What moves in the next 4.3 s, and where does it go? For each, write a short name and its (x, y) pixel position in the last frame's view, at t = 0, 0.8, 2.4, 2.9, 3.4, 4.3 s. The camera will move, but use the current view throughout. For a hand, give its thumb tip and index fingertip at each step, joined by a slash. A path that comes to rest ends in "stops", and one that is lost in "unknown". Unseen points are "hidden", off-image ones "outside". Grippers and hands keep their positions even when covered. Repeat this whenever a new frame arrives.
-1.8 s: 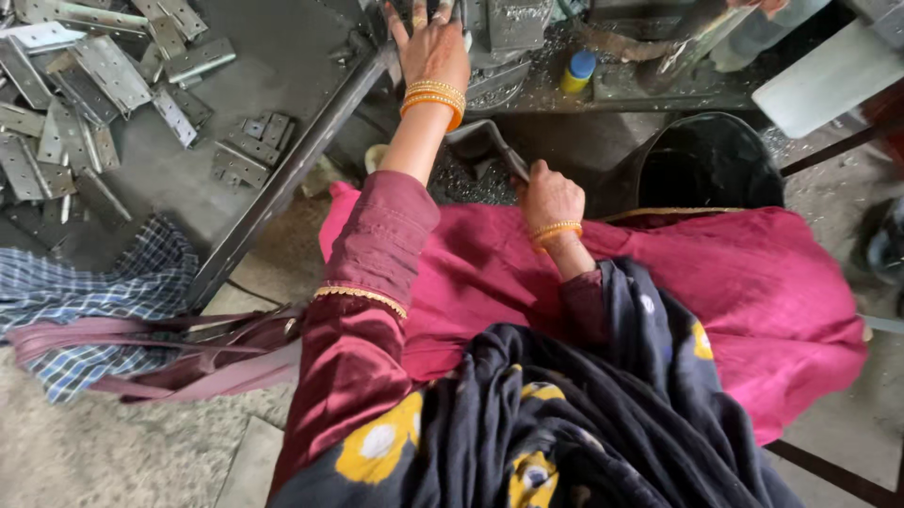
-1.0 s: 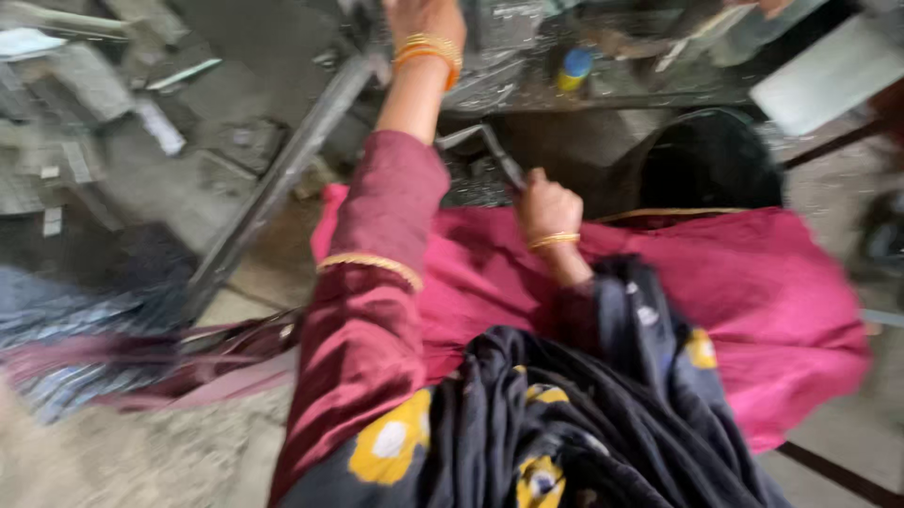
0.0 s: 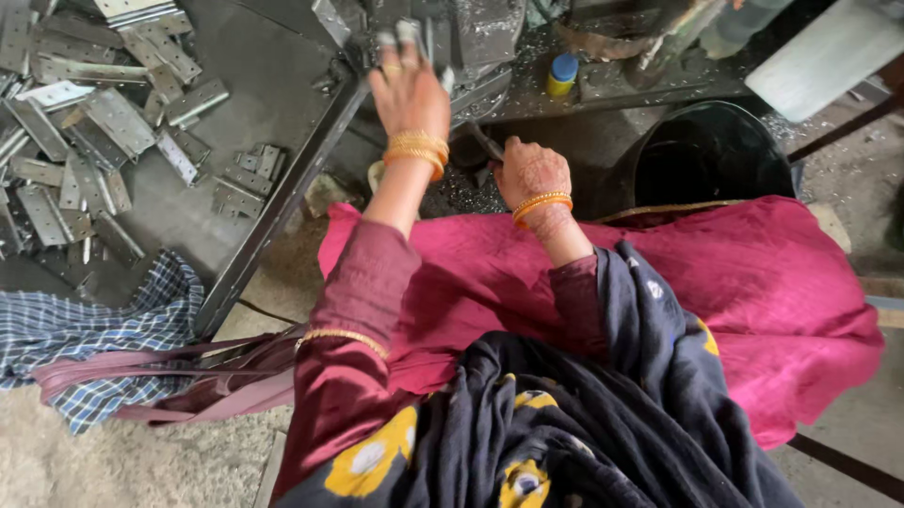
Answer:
bent metal lever handle: (483, 138) (490, 150) (485, 159) (483, 152) (485, 140) (479, 134)
left hand: (447, 69)/(428, 45) (435, 42)/(436, 36) unknown
right hand: (497, 168)/(515, 158) (502, 187)/(521, 178) (497, 186)/(521, 189) (498, 190)/(527, 191) (504, 177)/(520, 165) (507, 172)/(523, 158)

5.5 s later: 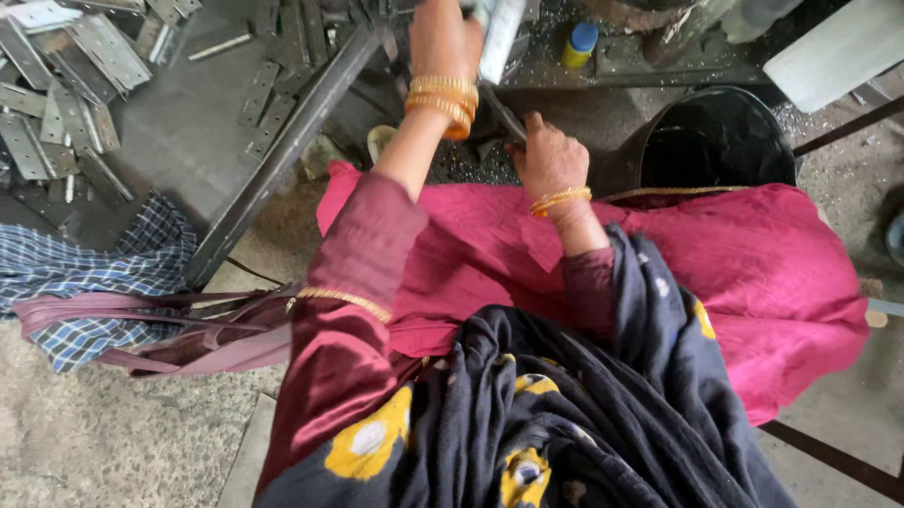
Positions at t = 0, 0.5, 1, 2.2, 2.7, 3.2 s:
steel hinge: (499, 35) (455, 31) hidden hidden hidden hidden
left hand: (469, 13)/(464, 0) (468, 54)/(452, 52) (448, 14)/(453, 7) unknown
right hand: (509, 143)/(533, 123) (513, 154)/(532, 136) (510, 152)/(535, 153) (506, 159)/(531, 166) (508, 167)/(532, 172) (516, 153)/(536, 147)

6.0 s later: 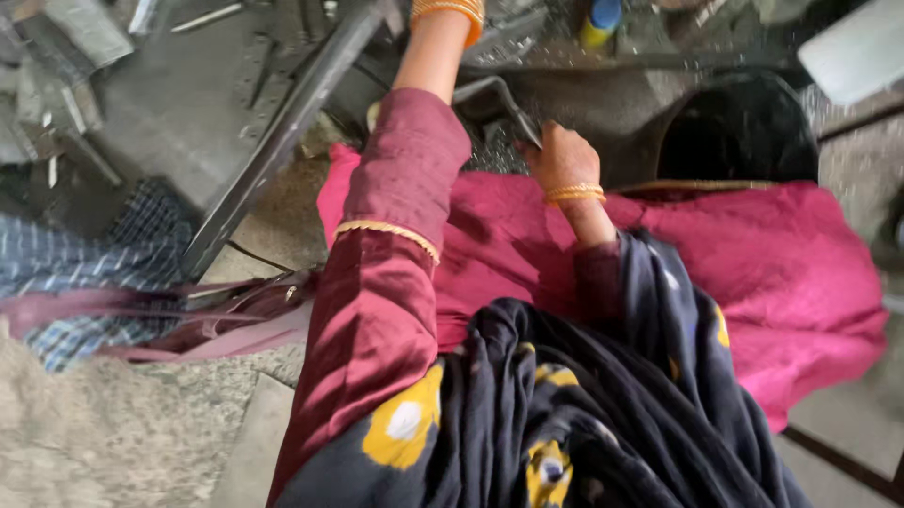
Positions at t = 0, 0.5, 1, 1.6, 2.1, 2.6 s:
steel hinge: hidden hidden hidden (245, 60) (259, 32) (468, 13)
right hand: (517, 150)/(546, 150) (512, 154)/(541, 152) (519, 105)/(544, 98) (522, 135)/(536, 107) (525, 138)/(546, 115) (522, 150)/(540, 133)

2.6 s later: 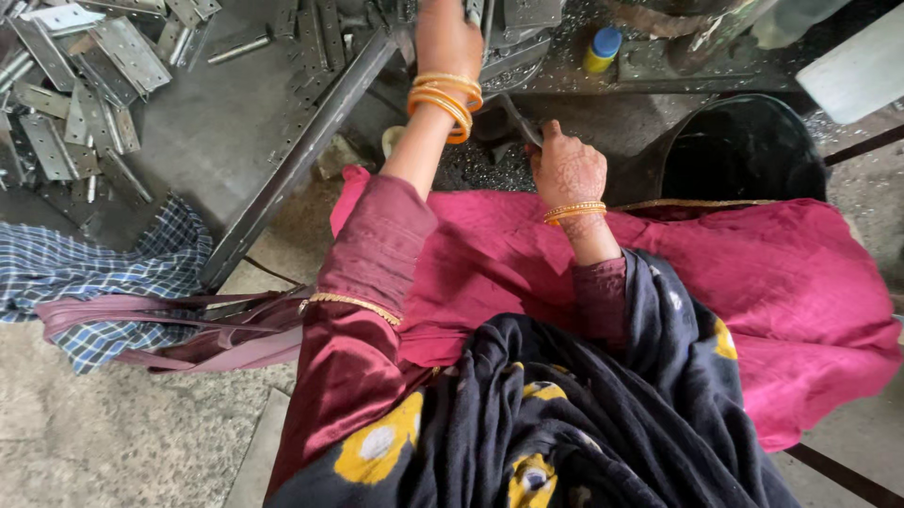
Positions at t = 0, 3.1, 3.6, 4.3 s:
steel hinge: (484, 20) hidden outside outside
right hand: (533, 152)/(552, 135) (522, 163)/(544, 150) (524, 131)/(547, 121) (527, 146)/(548, 133)

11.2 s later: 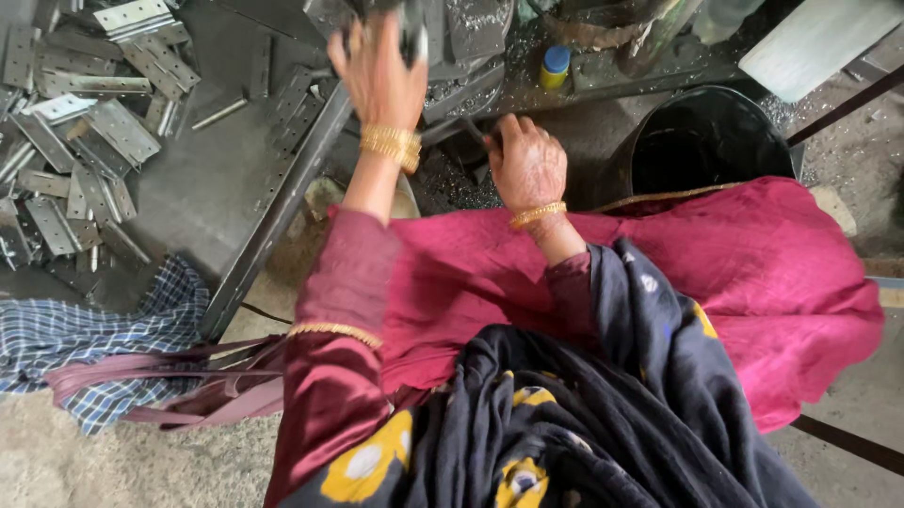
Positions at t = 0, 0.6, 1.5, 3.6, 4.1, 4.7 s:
bent metal lever handle: (476, 133) (479, 134) (487, 151) (463, 124) (459, 110) (478, 126)
steel hinge: (410, 31) (431, 50) (432, 41) hidden hidden hidden
left hand: (424, 47)/(409, 22) (453, 80)/(431, 75) (433, 63)/(429, 55) (361, 67)/(355, 71) unknown
right hand: (495, 135)/(509, 126) (483, 164)/(509, 146) (491, 183)/(516, 179) (496, 142)/(503, 115) (486, 103)/(503, 95) (501, 164)/(512, 134)

